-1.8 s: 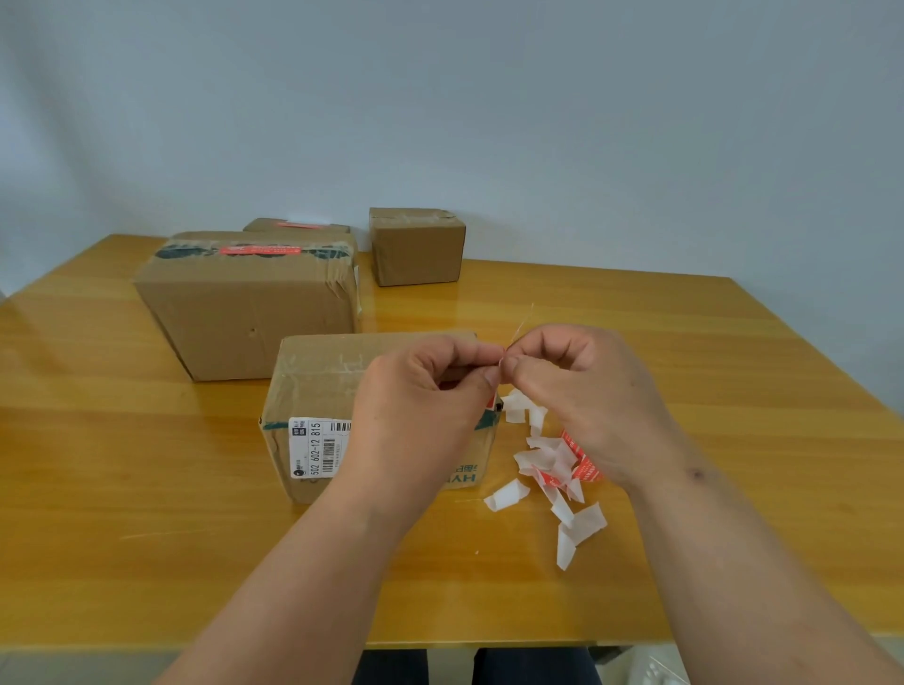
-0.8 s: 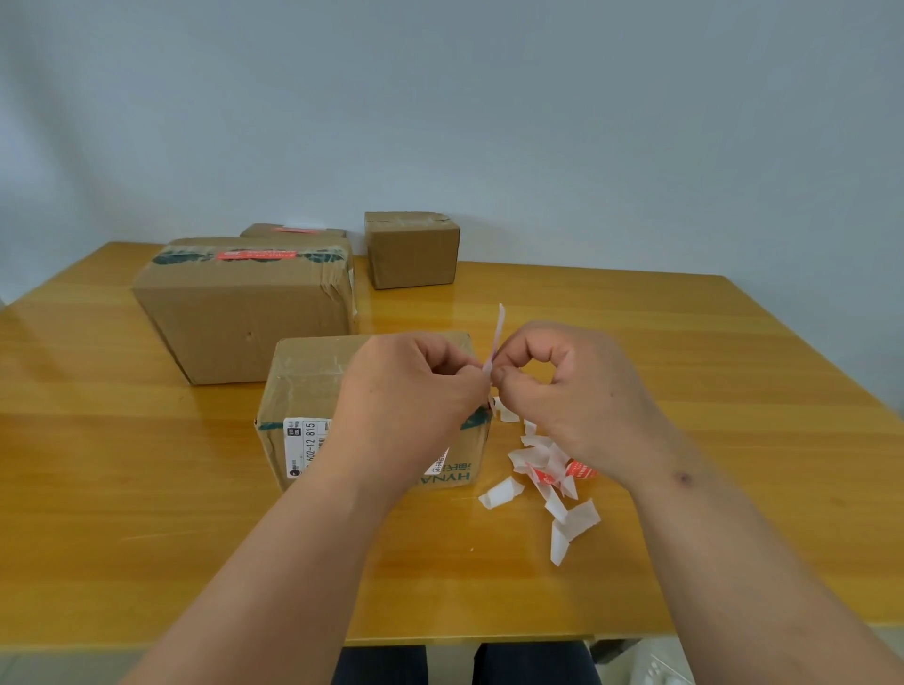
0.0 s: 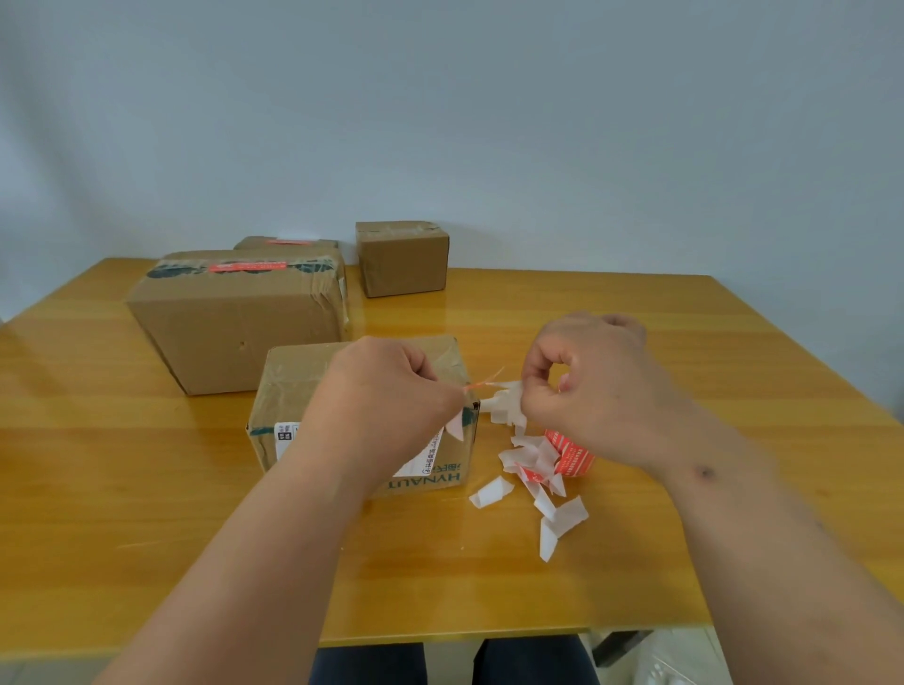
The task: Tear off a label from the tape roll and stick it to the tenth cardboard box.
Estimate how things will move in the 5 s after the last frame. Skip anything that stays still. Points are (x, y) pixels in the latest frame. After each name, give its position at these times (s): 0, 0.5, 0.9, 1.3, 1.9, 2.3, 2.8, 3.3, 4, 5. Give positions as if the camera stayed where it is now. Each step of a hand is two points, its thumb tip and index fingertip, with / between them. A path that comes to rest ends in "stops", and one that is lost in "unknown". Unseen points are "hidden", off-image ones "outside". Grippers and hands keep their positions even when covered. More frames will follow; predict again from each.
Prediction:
red label sticker: (477, 384) (470, 353) (450, 357) (457, 329) (359, 330) (304, 299) (320, 362) (313, 356) (327, 371) (335, 370)
white backing paper strip: (511, 401) (529, 416) (505, 431) (505, 431) (505, 431) hidden hidden hidden hidden hidden
left hand: (441, 393)/(427, 413) (433, 354)/(448, 372) (433, 359)/(431, 380) (426, 333)/(446, 325) (367, 328)/(376, 326) (315, 303)/(322, 290) (326, 349)/(329, 351) (339, 347)/(332, 359) (338, 366)/(338, 370) (344, 353)/(318, 348)
right hand: (530, 379)/(534, 399) (527, 403)/(546, 412) (497, 307)/(497, 377) (484, 335)/(487, 363) (423, 322)/(427, 351) (375, 286)/(374, 301) (387, 334)/(405, 368) (390, 334)/(401, 363) (381, 349)/(404, 367) (388, 348)/(425, 329)

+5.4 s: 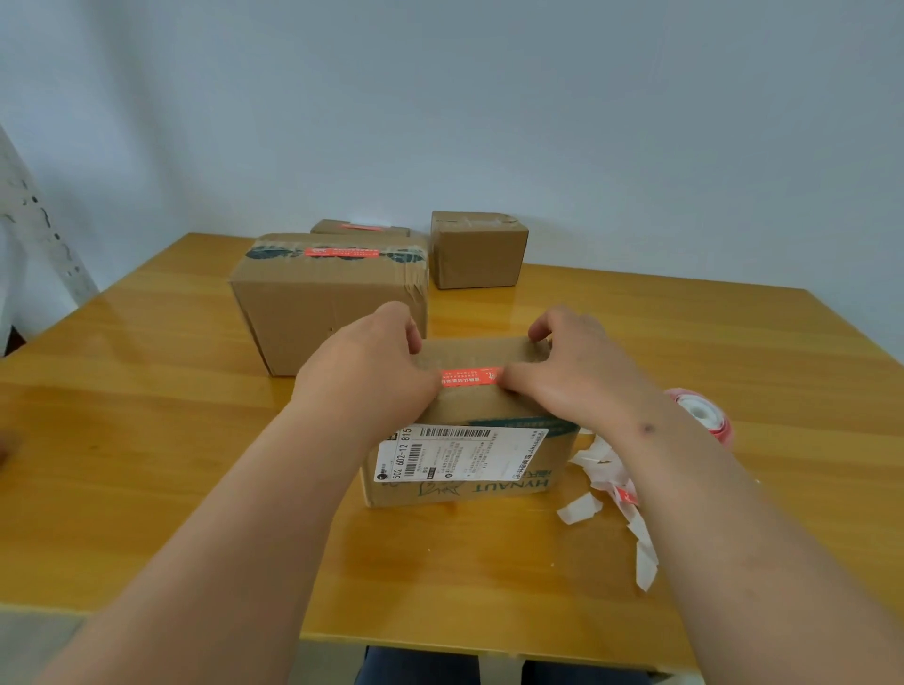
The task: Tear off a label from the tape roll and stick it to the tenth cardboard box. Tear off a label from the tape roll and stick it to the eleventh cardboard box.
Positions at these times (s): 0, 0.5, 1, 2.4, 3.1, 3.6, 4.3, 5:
HYNAUT cardboard box with green tape: (469, 424) (469, 424) (364, 386) (283, 369) stops
small brown cardboard box: (477, 250) (477, 250) (477, 250) (491, 239) (571, 401) (594, 414) stops
roll of red labels: (699, 418) (699, 418) (699, 418) (699, 418) (699, 418) (699, 418) (715, 436) (718, 437)
red label sticker: (469, 377) (333, 327) stops
left hand: (441, 363)/(419, 347) (448, 369)/(422, 346) (338, 380)/(316, 333) unknown
right hand: (491, 364)/(523, 330) (481, 360)/(523, 332) (402, 411)/(411, 306) (524, 247)/(525, 238) (586, 371)/(599, 355) (734, 403)/(705, 394) (706, 460)/(704, 458) (718, 482)/(724, 484)

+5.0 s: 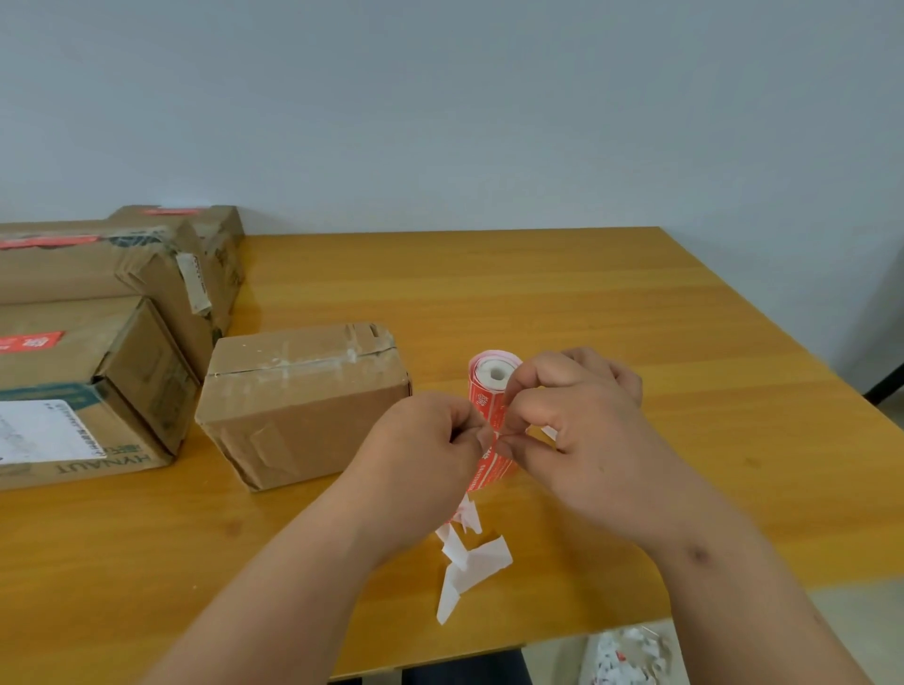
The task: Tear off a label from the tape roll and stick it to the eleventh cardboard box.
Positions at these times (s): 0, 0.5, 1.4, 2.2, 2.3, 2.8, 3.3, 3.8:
red label sticker: hidden hidden (484, 434) (478, 428) (479, 427) (488, 421) (476, 407) (457, 390)
left hand: (485, 421)/(473, 453) (499, 409)/(502, 444) (498, 399)/(502, 441) (498, 400)/(509, 430) (499, 400)/(511, 427) (499, 411)/(500, 427) (482, 389)/(488, 410) (452, 368)/(464, 390)
right hand: (500, 449)/(506, 450) (495, 443)/(501, 420) (483, 446)/(505, 426) (488, 448)/(502, 444) (485, 449)/(498, 440) (471, 449)/(487, 433) (483, 454)/(501, 436) (504, 468)/(526, 466)

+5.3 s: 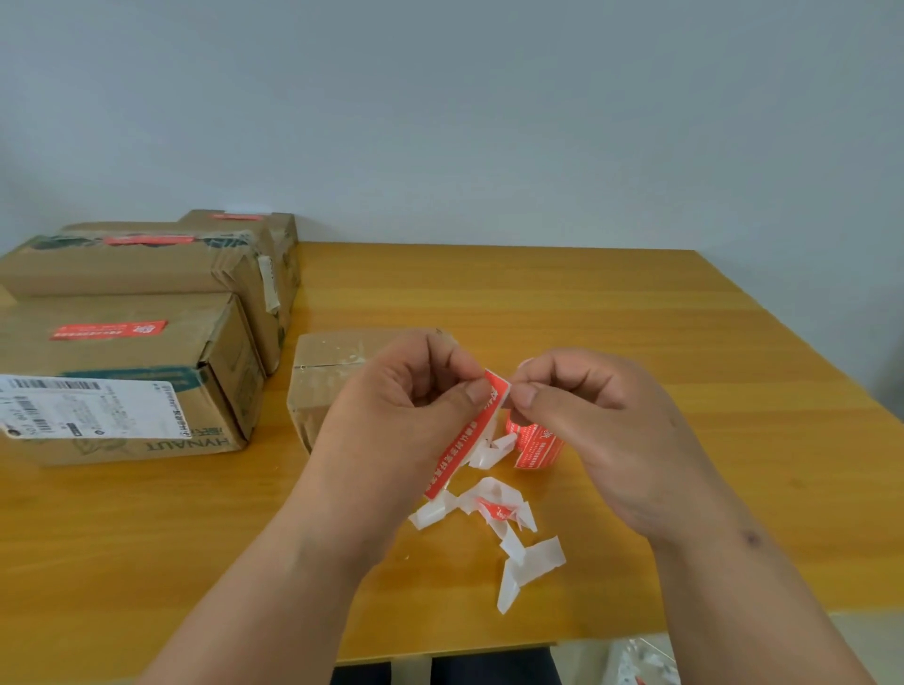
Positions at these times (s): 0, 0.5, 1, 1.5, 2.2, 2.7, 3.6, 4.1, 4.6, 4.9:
red label sticker: (469, 431) (479, 368) (451, 359) hidden (302, 358) (296, 312) (328, 323) (336, 330) (348, 335) (330, 339)
white backing paper strip: hidden hidden (503, 403) (516, 479) stops
left hand: (491, 383)/(494, 387) (509, 377)/(515, 374) (442, 357)/(451, 368) (394, 342)/(395, 338) (339, 379)/(384, 391) (351, 331)/(349, 339) (364, 327)/(362, 336) (364, 359)/(365, 348) (373, 347)/(348, 338) (328, 344)/(306, 347)
right hand: (515, 390)/(498, 410) (498, 375)/(488, 400) (526, 407)/(537, 428) (560, 406)/(536, 417) (441, 371)/(442, 360) (396, 314)/(389, 319) (410, 333)/(400, 340) (409, 330)/(400, 338) (407, 332)/(429, 327) (412, 328)/(429, 327)

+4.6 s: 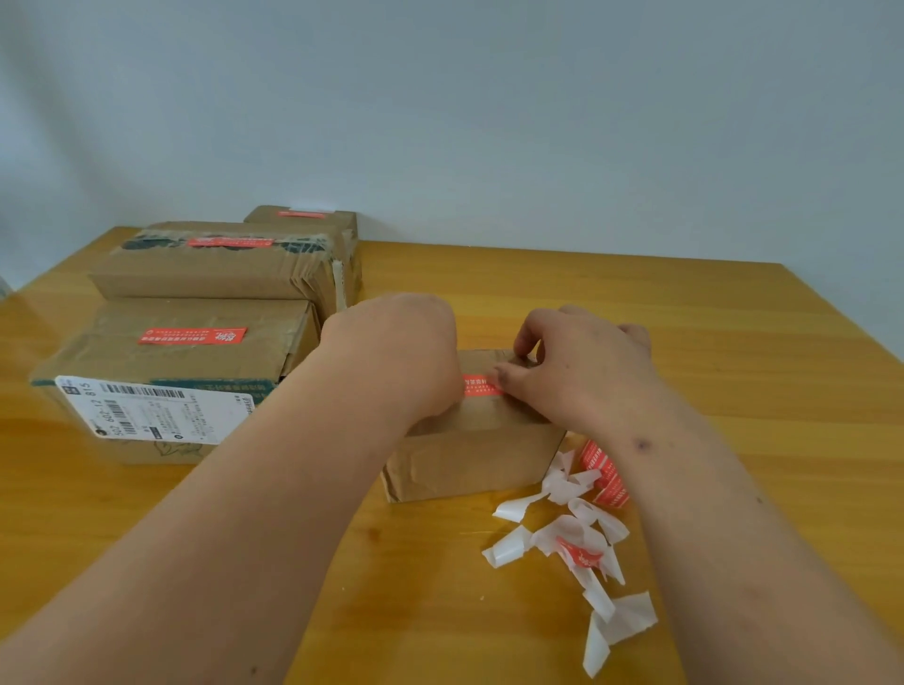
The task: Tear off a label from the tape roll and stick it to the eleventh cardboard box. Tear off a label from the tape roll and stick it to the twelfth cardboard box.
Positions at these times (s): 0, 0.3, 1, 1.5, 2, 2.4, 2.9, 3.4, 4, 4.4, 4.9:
small brown cardboard box: (473, 432) (473, 432) (473, 432) (473, 432) (468, 425) (460, 372) (458, 392) (453, 410) (431, 410) stops
roll of red labels: (607, 473) (607, 473) (607, 473) (607, 473) (607, 473) (607, 473) (607, 473) (607, 473) (607, 473) (653, 457) (658, 450)
red label sticker: (480, 384) (457, 386) (456, 397) (446, 419) (446, 419) (446, 419) (446, 419) hidden hidden hidden hidden
left hand: (453, 367)/(429, 357) (407, 361)/(385, 364) (430, 357)/(417, 351) (407, 374)/(405, 351) (395, 354)/(388, 316) (379, 301)/(388, 352) (398, 376)/(360, 320) (387, 359)/(388, 335) (616, 409)/(631, 390) (639, 475)/(636, 452) (664, 461)/(660, 492)
right hand: (490, 353)/(512, 348) (495, 348)/(512, 347) (484, 344)/(512, 351) (496, 373)/(515, 355) (530, 348)/(531, 350) (541, 301)/(538, 356) (505, 328)/(532, 311) (508, 371)/(524, 353) (725, 460)/(692, 447) (666, 485)/(651, 458) (652, 469)/(666, 463)

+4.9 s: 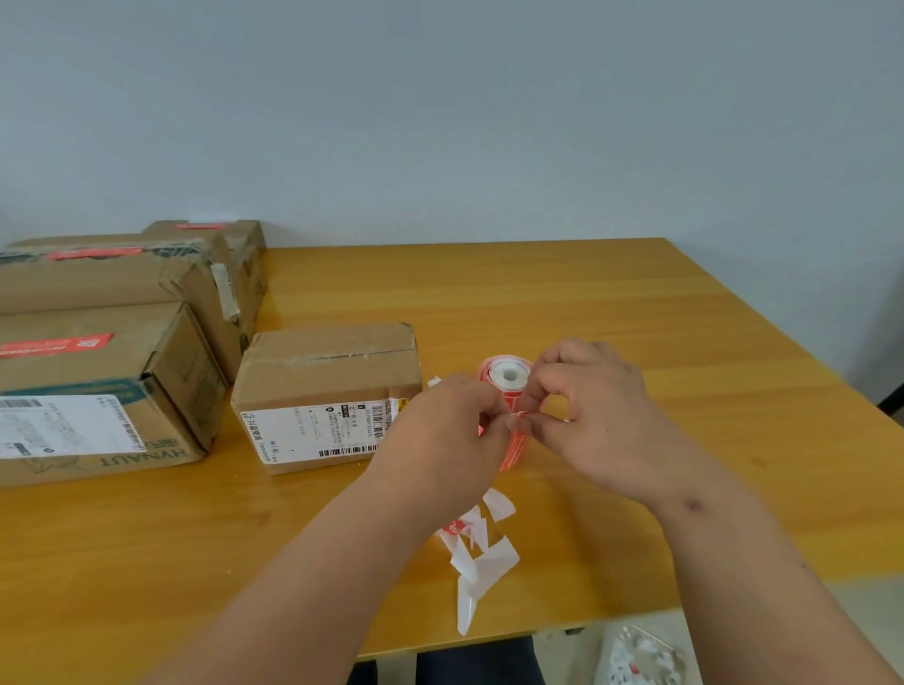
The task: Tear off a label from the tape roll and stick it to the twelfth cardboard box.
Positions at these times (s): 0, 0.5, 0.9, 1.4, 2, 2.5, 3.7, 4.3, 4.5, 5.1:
roll of red labels: (507, 400) (511, 395) (511, 391) (509, 388) (512, 387) stops
left hand: (514, 409)/(506, 434) (505, 400)/(498, 432) (502, 396)/(496, 429) (501, 395)/(486, 427) (518, 384)/(506, 409) (508, 375)/(501, 410) (514, 365)/(518, 389) (514, 374)/(503, 397) (507, 369)/(504, 393) (496, 374)/(496, 390)

